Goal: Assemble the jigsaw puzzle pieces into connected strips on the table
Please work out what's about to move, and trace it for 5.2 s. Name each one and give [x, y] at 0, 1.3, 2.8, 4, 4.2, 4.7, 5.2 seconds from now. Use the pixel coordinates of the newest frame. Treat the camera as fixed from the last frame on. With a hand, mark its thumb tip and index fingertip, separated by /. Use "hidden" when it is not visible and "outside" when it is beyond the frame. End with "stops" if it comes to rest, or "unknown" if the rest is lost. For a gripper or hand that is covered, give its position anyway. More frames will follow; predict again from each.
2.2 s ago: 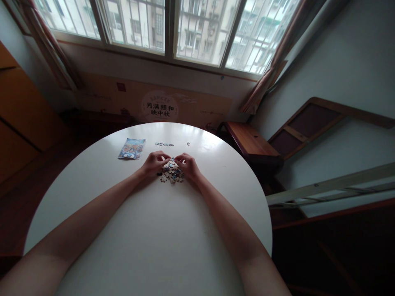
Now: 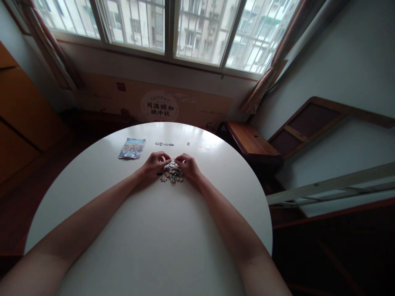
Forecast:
small jigsaw puzzle piece: [171, 160] [157, 153] [152, 145] stops
left hand: [173, 161]/[170, 162] [156, 153]/[156, 154] [161, 153]/[155, 147] unknown

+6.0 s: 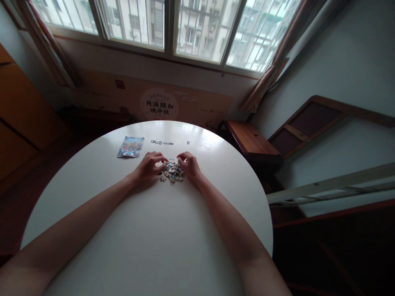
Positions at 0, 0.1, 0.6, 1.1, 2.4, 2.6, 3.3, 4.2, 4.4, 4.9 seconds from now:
small jigsaw puzzle piece: hidden hidden hidden hidden [181, 156] [183, 154] [169, 161] stops
right hand: [179, 158]/[176, 159] [179, 158]/[176, 159] [179, 158]/[176, 159] [179, 158]/[176, 159] [179, 154]/[180, 156] [182, 152]/[183, 153] [171, 162]/[169, 163] [171, 165]/[167, 164] [171, 164]/[168, 165] [171, 162]/[169, 157]

